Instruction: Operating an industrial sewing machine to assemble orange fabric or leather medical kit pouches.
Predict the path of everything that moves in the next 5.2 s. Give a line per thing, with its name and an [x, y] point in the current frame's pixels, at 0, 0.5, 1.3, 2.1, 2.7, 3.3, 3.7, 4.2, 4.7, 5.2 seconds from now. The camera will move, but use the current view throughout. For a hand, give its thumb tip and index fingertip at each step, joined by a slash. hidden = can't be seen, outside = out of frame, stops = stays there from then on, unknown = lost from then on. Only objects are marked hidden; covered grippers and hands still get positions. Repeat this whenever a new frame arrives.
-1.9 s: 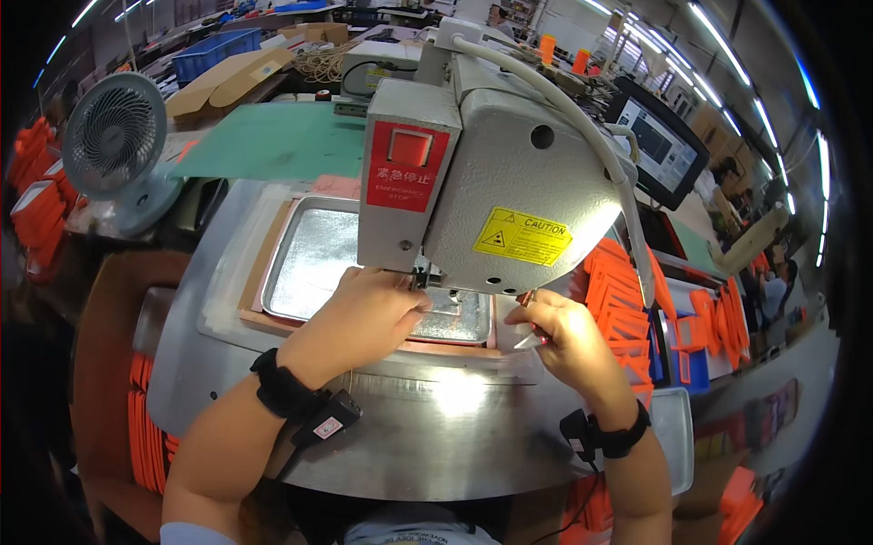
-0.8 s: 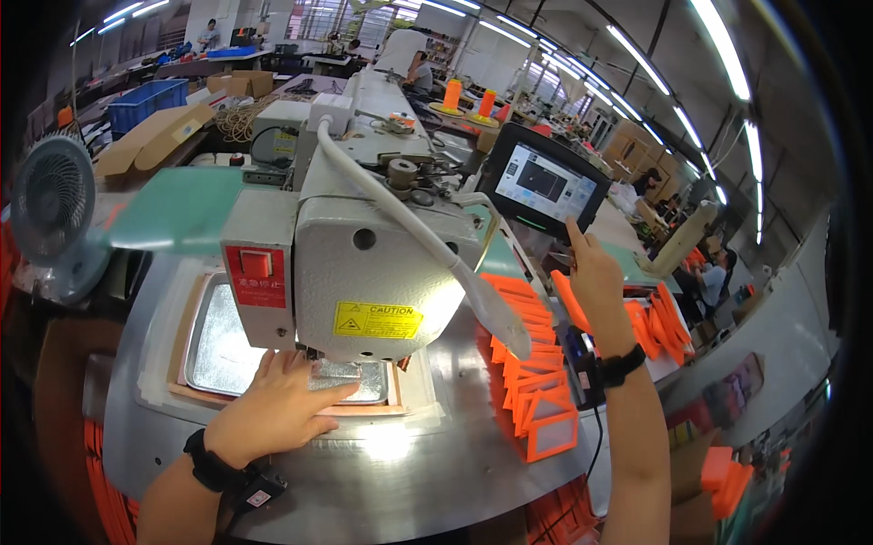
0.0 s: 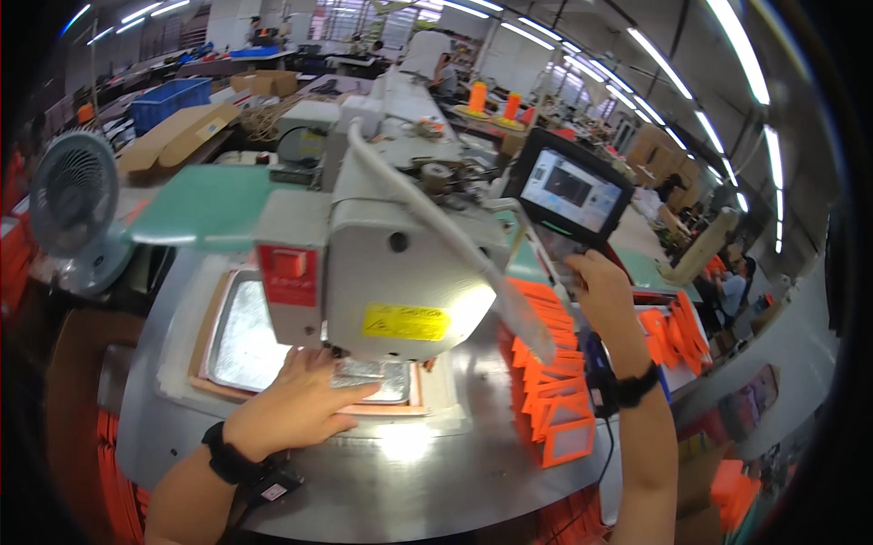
orange pouch shell with silver lining: [280, 352] [283, 337] [289, 349] [286, 344] [285, 341] [295, 349] [322, 373] stops
red-handled scissors: [573, 279] [433, 398] [470, 425] [380, 396] [413, 433] [361, 492] [545, 160] [433, 164] [471, 181] [471, 181]
left hand: [355, 422]/[378, 388] [363, 424]/[379, 383] [375, 405]/[367, 366] [336, 399]/[364, 376] [338, 396]/[363, 368] [346, 396]/[351, 395] [312, 339]/[318, 353] [290, 322]/[306, 325] [288, 321]/[303, 326] [280, 322]/[295, 324]
right hand: [576, 284]/[569, 262] [431, 386]/[417, 375] [465, 408]/[454, 397] [392, 388]/[376, 360] [413, 424]/[403, 415] [370, 473]/[362, 457] [517, 194]/[546, 167] [471, 163]/[433, 144] [596, 211]/[589, 194] [576, 248]/[571, 229]

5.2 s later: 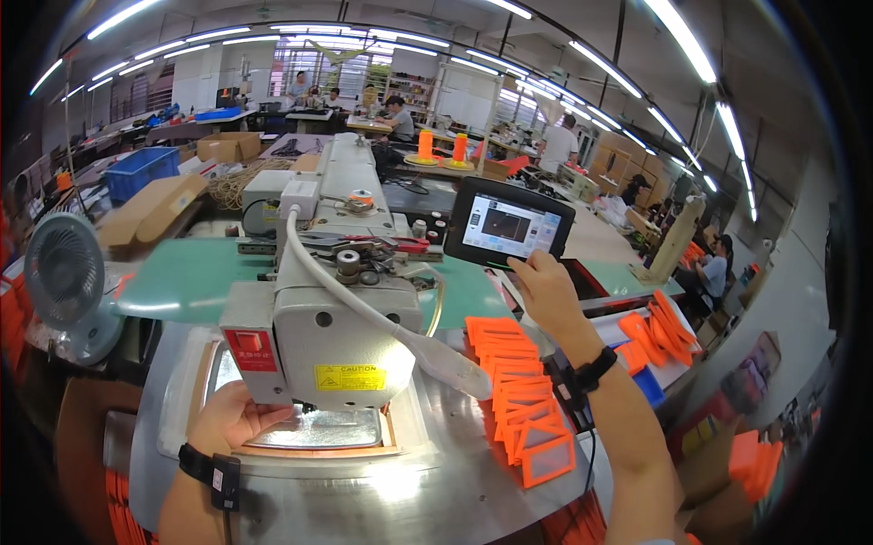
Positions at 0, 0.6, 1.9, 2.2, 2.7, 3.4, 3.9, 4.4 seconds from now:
orange pouch shell with silver lining: [303, 420] [303, 420] [303, 420] [303, 420] [303, 420] [303, 420] [246, 403] [241, 404]
left hand: [262, 383]/[276, 384] [266, 385]/[278, 386] [228, 367]/[265, 382] [231, 372]/[260, 380] [264, 381]/[282, 388] [295, 412]/[293, 390] [340, 458]/[344, 431] [333, 457]/[338, 431]
right hand: [524, 280]/[516, 262] [501, 275]/[497, 265] [397, 220]/[382, 224] [399, 210]/[385, 252] [451, 292]/[434, 315] [456, 294]/[440, 310] [450, 295]/[435, 307] [450, 304]/[436, 311]

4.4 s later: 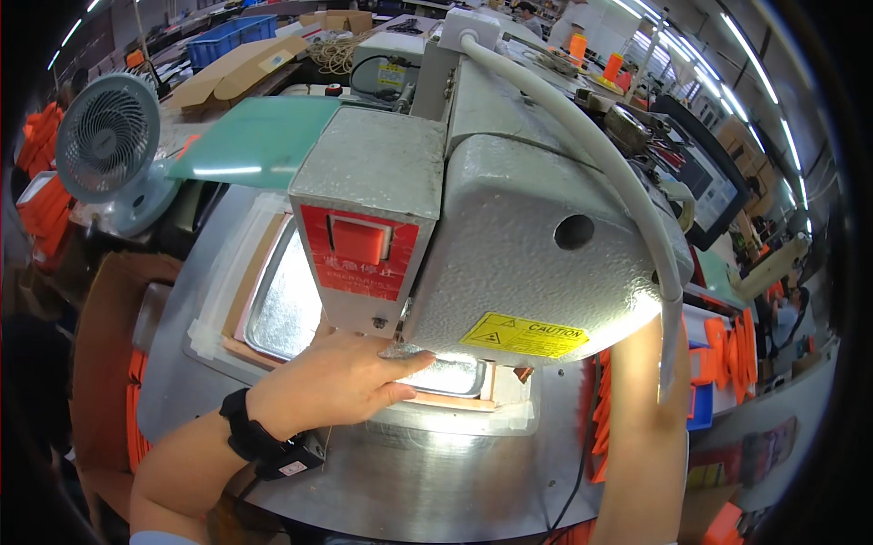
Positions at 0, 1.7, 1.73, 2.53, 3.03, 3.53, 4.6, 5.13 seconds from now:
orange pouch shell with silver lining: [303, 307] [299, 304] [299, 304] [289, 315] [291, 307] [310, 300] [346, 316] [345, 320]
left hand: [406, 393]/[421, 359] [409, 394]/[420, 362] [409, 395]/[420, 363] [404, 391]/[412, 364] [408, 397]/[412, 371] [410, 389]/[425, 359] [410, 383]/[411, 333] [412, 389]/[406, 335]
right hand: [615, 242]/[583, 240] [600, 247]/[584, 231] [600, 247]/[584, 231] [584, 240]/[575, 220] [579, 244]/[574, 218] [591, 244]/[591, 212] [560, 358]/[562, 316] [476, 387]/[487, 335]

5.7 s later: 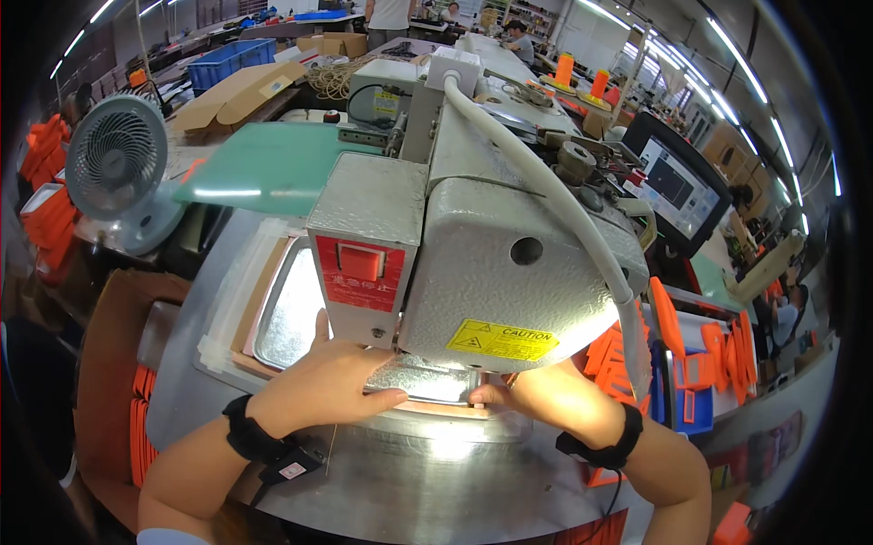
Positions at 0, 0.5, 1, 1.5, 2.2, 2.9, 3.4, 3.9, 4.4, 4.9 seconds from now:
orange pouch shell with silver lining: [321, 320] [379, 369] [381, 362] [371, 339] [380, 333] [375, 336] stops
left hand: [398, 402]/[397, 362] [388, 402]/[392, 362] [390, 400]/[397, 357] [390, 396]/[393, 352] [389, 393]/[395, 340] [384, 395]/[390, 341] [386, 396]/[392, 346] stops

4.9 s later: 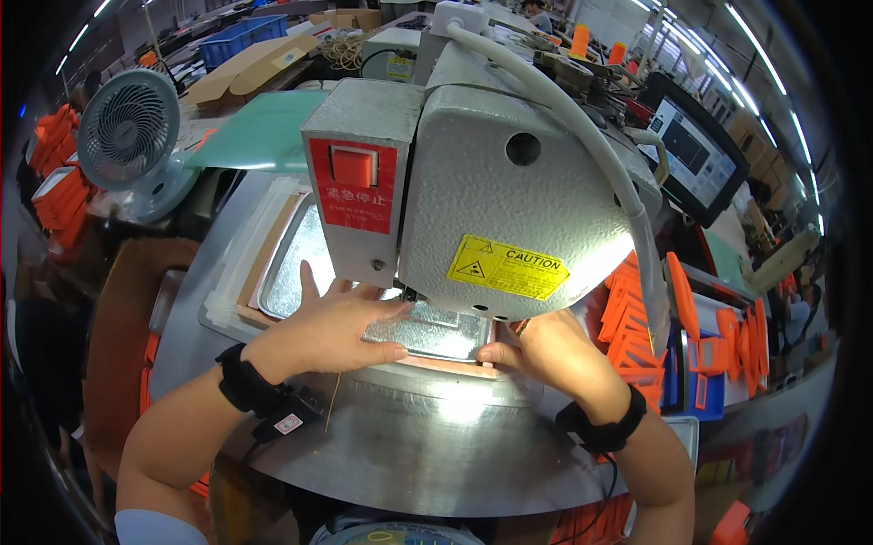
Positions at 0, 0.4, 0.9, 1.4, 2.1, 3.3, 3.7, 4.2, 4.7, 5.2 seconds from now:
orange pouch shell with silver lining: [382, 293] [383, 293] [395, 298] [422, 318] [422, 325] [412, 352] [405, 346] [410, 349] [405, 346] [404, 343]
red-handled scissors: [633, 108] [633, 108] [633, 108] [633, 108] [633, 108] [633, 108] [633, 108] [633, 108] [633, 108] [598, 88]
left hand: [401, 356]/[403, 306] [402, 353]/[406, 303] [417, 345]/[404, 304] [441, 349]/[427, 301] [443, 393]/[411, 314] [397, 430]/[374, 424] [389, 437]/[362, 427] [343, 427]/[330, 414] [403, 433]/[415, 406] [411, 416]/[412, 401]
right hand: [480, 361]/[496, 317] [483, 360]/[494, 317] [495, 348]/[501, 313] [528, 352]/[533, 297] [519, 398]/[534, 316] [518, 442]/[522, 387] [511, 447]/[515, 395] [510, 449]/[517, 397] [683, 277]/[686, 267] [578, 79]/[565, 86]

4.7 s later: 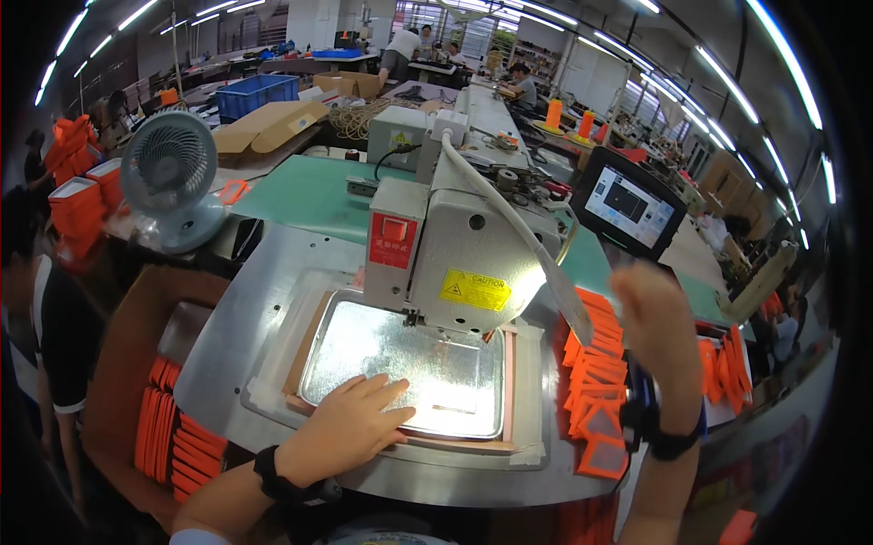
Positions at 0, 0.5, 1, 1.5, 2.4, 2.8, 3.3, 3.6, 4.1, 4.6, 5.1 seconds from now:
orange pouch shell with silver lining: [404, 365] [404, 362] [404, 362] [411, 376] [394, 361] [352, 363] [339, 326] [290, 353] [283, 407] [280, 409] [134, 344]
red-handled scissors: [551, 187] [542, 171] [548, 437] [476, 429] [468, 451] [492, 443] [415, 419] [387, 432] [387, 424] [380, 408] [428, 394]
left hand: [401, 436]/[411, 413] [407, 422]/[408, 409] [415, 403]/[410, 397] [424, 388]/[415, 383] [414, 396]/[407, 388] [349, 415]/[350, 412] [339, 409]/[337, 409] [314, 443]/[312, 443] [290, 484]/[297, 477] [309, 482]/[300, 473] [100, 412]/[109, 399]
right hand: [613, 297]/[618, 291] [528, 165]/[522, 169] [570, 448]/[566, 436] [470, 430]/[495, 442] [476, 462]/[497, 461] [495, 448]/[487, 424] [434, 431]/[422, 400] [398, 446]/[383, 416] [395, 441]/[390, 413] [382, 424]/[378, 397] [421, 420]/[416, 382]

